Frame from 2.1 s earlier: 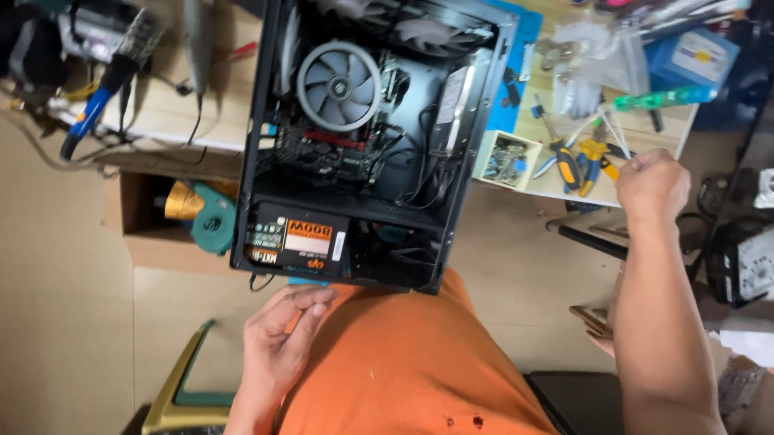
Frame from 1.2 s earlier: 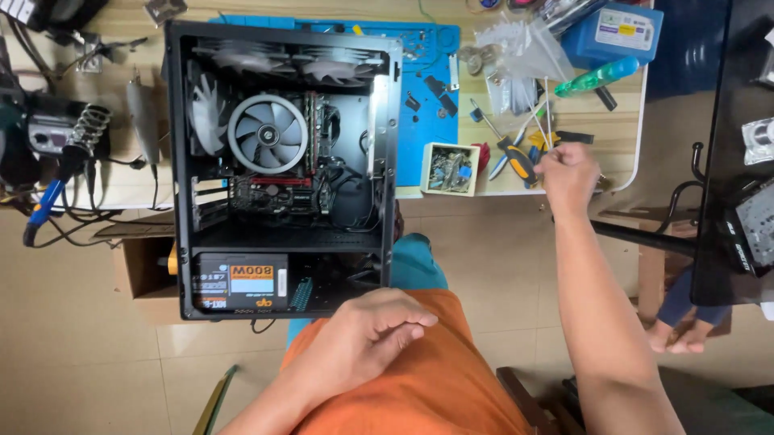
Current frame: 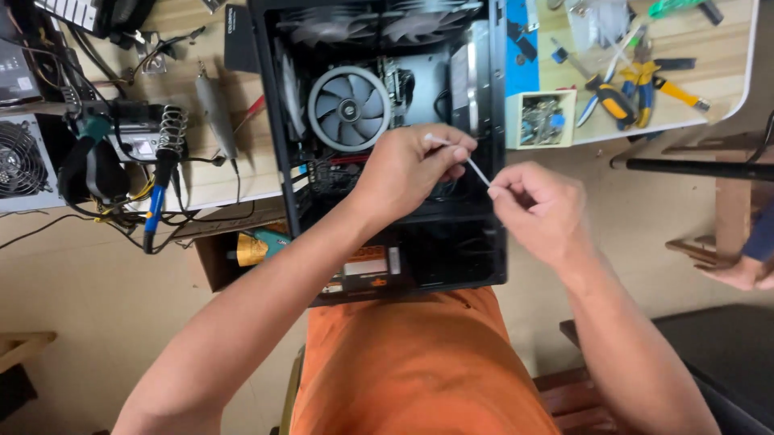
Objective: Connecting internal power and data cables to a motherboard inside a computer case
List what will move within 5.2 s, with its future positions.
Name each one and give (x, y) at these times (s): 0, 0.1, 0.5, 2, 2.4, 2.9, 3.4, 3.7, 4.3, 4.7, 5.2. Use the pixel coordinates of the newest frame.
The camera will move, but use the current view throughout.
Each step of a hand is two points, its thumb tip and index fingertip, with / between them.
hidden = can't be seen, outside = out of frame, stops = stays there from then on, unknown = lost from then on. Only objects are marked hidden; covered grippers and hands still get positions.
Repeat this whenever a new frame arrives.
white zip tie: (467, 161) (456, 167) (471, 196) (477, 208) (479, 208) (471, 204) (481, 210) (483, 211) (481, 210) (470, 205) (470, 205)
black cable bundle: (450, 190) (450, 190) hidden (481, 184) (483, 185) (484, 182) (490, 188) (485, 185) (483, 179) (483, 179) (476, 190)
left hand: (462, 152)/(471, 149) (454, 150)/(462, 149) (475, 209)/(485, 229) (462, 206)/(466, 207) (464, 203)/(467, 205) (462, 204)/(482, 202) (466, 204)/(467, 208) (467, 196)/(475, 200) (487, 208)/(491, 200) (489, 199)/(484, 195) (459, 205)/(470, 204)
right hand: (496, 190)/(496, 185) (505, 174)/(503, 158) (502, 175)/(493, 134) (487, 202)/(481, 196) (488, 200)/(482, 195) (480, 209)/(470, 203) (483, 215)/(480, 217) (505, 220)/(483, 213) (490, 210)/(490, 205) stops

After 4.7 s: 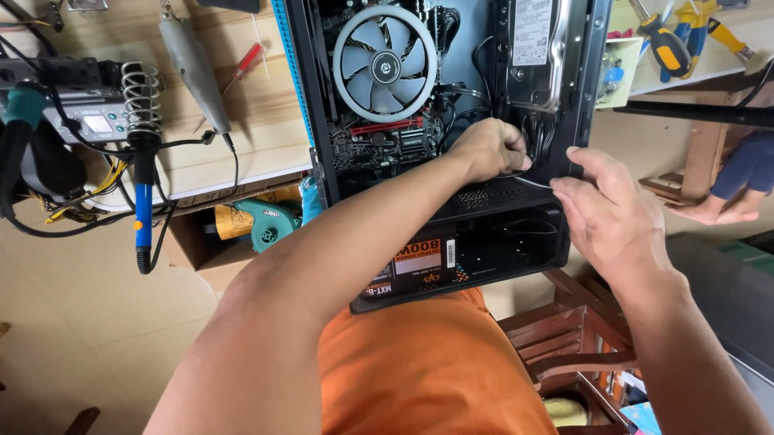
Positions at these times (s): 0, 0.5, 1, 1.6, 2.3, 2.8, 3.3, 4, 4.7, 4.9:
black cable bundle: (538, 147) (526, 159) stops
left hand: (531, 166)/(525, 162) (496, 173)/(505, 170) (471, 168)/(497, 169) (483, 173)/(486, 171) (491, 171)/(493, 174) (484, 167)/(502, 169) (496, 173)/(508, 168) (493, 166)/(492, 170) (498, 166)/(498, 168) (498, 168)/(498, 171)
right hand: (560, 189)/(559, 184) (560, 192)/(558, 185) (562, 190)/(557, 184) (561, 192)/(555, 183) (563, 192)/(556, 185) (571, 191)/(562, 189) (591, 176)/(581, 174) (563, 187)/(559, 187) (549, 195)/(548, 200) (539, 189)/(536, 186)

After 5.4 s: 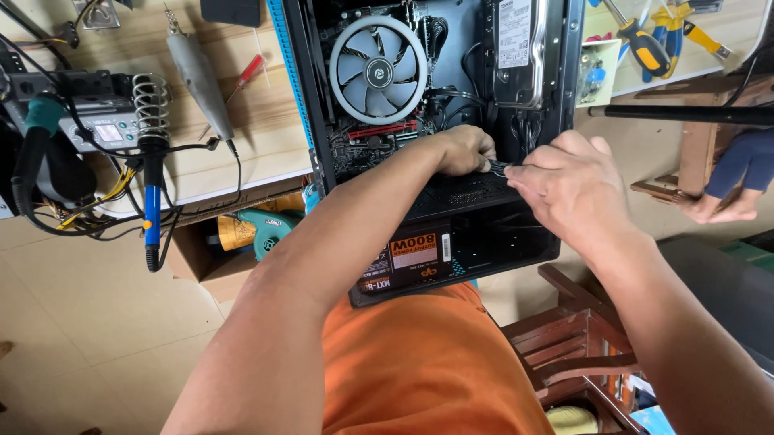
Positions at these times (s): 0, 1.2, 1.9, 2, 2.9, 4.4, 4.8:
white zip tie: (498, 170) (487, 168) (497, 159) (499, 156) (495, 158) (487, 147) (484, 143)
black cable bundle: (509, 156) hidden (493, 166) hidden hidden hidden hidden
left hand: (491, 169)/(491, 170) (486, 172)/(492, 159) (495, 158)/(501, 152) (498, 156)/(502, 147) (490, 154)/(500, 154) (482, 152)/(496, 159) (493, 155)/(496, 153)
right hand: (512, 174)/(517, 179) (494, 154)/(486, 152) (501, 154)/(508, 144) (500, 156)/(502, 147) (494, 158)/(495, 150) (496, 145)/(504, 147) (499, 148)/(506, 147)

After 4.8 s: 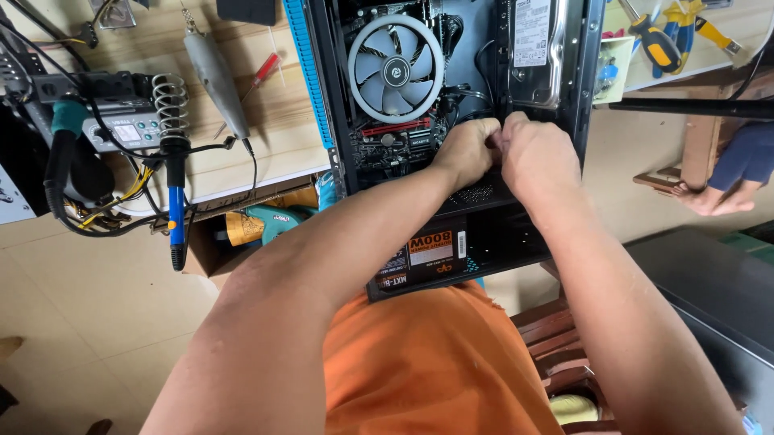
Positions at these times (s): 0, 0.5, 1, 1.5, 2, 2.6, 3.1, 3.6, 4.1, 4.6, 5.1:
white zip tie: (495, 140) (506, 146) (506, 146) (503, 147) (503, 146) (500, 140) (503, 147) (505, 155) (508, 163) (511, 147) (514, 143)
left hand: (504, 152)/(507, 149) (503, 146)/(505, 145) (501, 143)/(505, 143) (495, 145)/(506, 151) (500, 147)/(509, 146) (499, 138)/(507, 141) (495, 141)/(505, 144) (500, 146)/(504, 144) (506, 161)/(511, 159) (492, 169)/(506, 169) (495, 167)/(503, 162)
right hand: (509, 145)/(517, 144) (516, 145)/(517, 133) (519, 146)/(522, 138) (513, 147)/(521, 140) (512, 148)/(518, 144) (516, 146)/(512, 147) (509, 140)/(510, 144) (518, 136)/(511, 139) (539, 156)/(527, 149) (575, 172)/(585, 154) (571, 175)/(562, 167)

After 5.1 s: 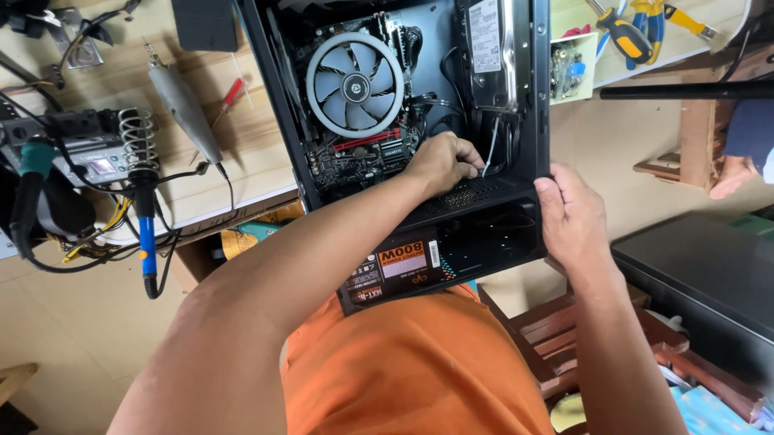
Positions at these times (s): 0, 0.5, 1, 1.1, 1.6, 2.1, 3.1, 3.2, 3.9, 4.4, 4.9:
white zip tie: (491, 147) (483, 145) (483, 145) (483, 145) (483, 145) (483, 145) (483, 145) (483, 145) (477, 136) (484, 162) hidden
black cable bundle: (501, 161) (500, 156) (493, 150) (493, 147) (499, 155) (496, 155) (504, 161) (500, 162) (479, 167) hidden hidden
left hand: (474, 172)/(481, 167) (470, 173)/(481, 171) (474, 172)/(481, 171) (476, 173)/(480, 171) (472, 174)/(478, 170) (473, 173)/(478, 170) (473, 175)/(476, 171) (472, 174)/(475, 172) (473, 169)/(480, 161) (473, 177)/(481, 169) (489, 177)/(486, 162)
right hand: (544, 178)/(536, 169) (510, 202)/(494, 180) (514, 191)/(503, 172) (517, 185)/(508, 170) (505, 214)/(496, 165) (517, 206)/(500, 143) (571, 187)/(534, 170) (528, 179)/(499, 163) (483, 147)/(476, 124) (490, 150)/(484, 153) (495, 145)/(487, 144)

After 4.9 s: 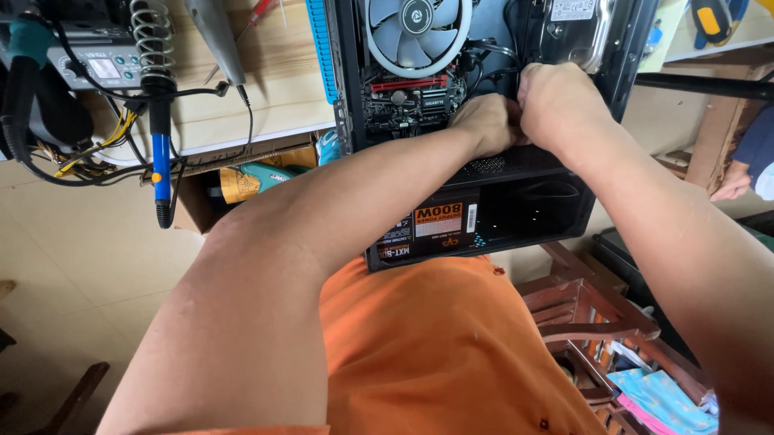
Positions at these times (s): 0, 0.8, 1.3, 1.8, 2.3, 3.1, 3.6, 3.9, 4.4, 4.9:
white zip tie: hidden hidden hidden (518, 116) (516, 102) (516, 106) (537, 71) (537, 71) (537, 71) hidden
black cable bundle: hidden hidden hidden hidden hidden (526, 125) (544, 120) (548, 113) (548, 107) (550, 107)
left hand: (531, 143)/(528, 127) (525, 138)/(528, 120) (524, 135)/(524, 125) (518, 140)/(509, 132) (522, 125)/(502, 124) (495, 137)/(500, 135) (527, 141)/(524, 140) (542, 136)/(537, 140) (540, 137)/(533, 130) (551, 137)/(550, 136)
right hand: (542, 109)/(532, 108) (550, 106)/(540, 91) (552, 101)/(537, 92) (531, 94)/(517, 108) (528, 96)/(523, 97) (679, 182)/(676, 164) (556, 187)/(561, 183) (559, 186)/(562, 189) (559, 185)/(563, 179) (560, 185)/(566, 177)

